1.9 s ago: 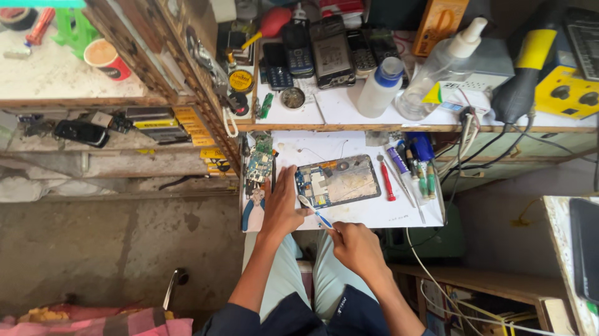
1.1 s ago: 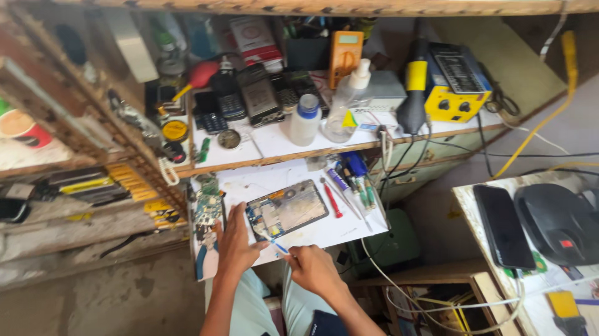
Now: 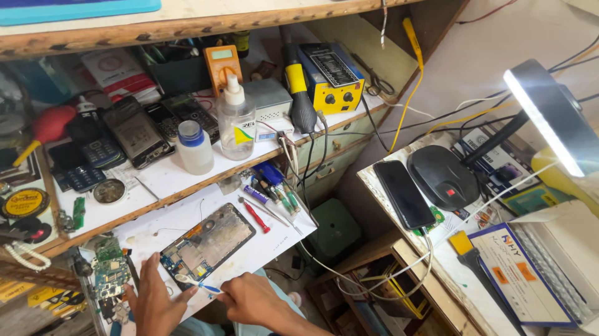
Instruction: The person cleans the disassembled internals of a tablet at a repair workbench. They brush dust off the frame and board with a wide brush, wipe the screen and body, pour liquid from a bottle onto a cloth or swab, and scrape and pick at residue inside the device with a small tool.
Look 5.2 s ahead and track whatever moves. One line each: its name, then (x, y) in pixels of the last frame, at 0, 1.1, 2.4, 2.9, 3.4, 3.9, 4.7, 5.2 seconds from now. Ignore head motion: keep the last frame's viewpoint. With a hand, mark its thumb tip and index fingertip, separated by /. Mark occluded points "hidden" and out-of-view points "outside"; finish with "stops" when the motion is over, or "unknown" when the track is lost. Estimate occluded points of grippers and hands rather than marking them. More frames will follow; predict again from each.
blue and white toothbrush: (210, 288) (209, 288) (218, 253) (222, 259) (222, 259) (222, 259) (217, 256) (224, 268)
right hand: (222, 300)/(227, 299) (218, 299)/(225, 297) (228, 263)/(233, 253) (245, 276)/(235, 264) unknown

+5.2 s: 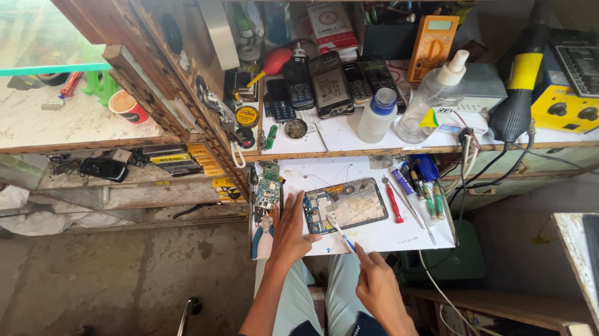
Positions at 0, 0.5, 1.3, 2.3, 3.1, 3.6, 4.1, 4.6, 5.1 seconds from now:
blue and white toothbrush: (347, 241) (340, 226) (329, 228) (329, 238) (339, 241) (328, 247) (338, 228) (330, 249) (325, 242)
right hand: (367, 272)/(357, 244) (350, 264)/(348, 228) (338, 255)/(336, 230) (341, 262)/(336, 239) (349, 262)/(345, 241) (344, 268)/(336, 246) (347, 246)/(341, 227) (341, 263)/(336, 249) (336, 255)/(331, 241)

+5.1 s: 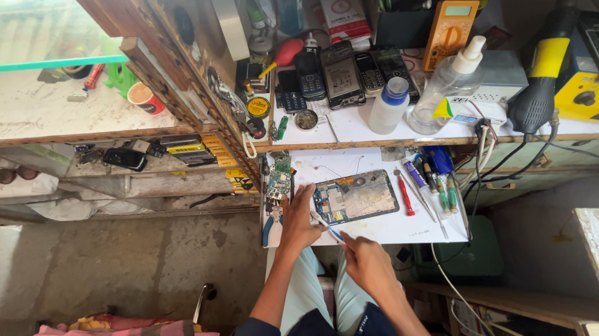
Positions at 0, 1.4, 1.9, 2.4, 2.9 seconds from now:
blue and white toothbrush: (336, 234) (354, 219) (350, 206) (356, 219) (359, 239)
right hand: (346, 248)/(342, 233) (361, 246)/(357, 217) (355, 230)/(352, 203) (362, 248)/(359, 219) (366, 263)/(362, 232)

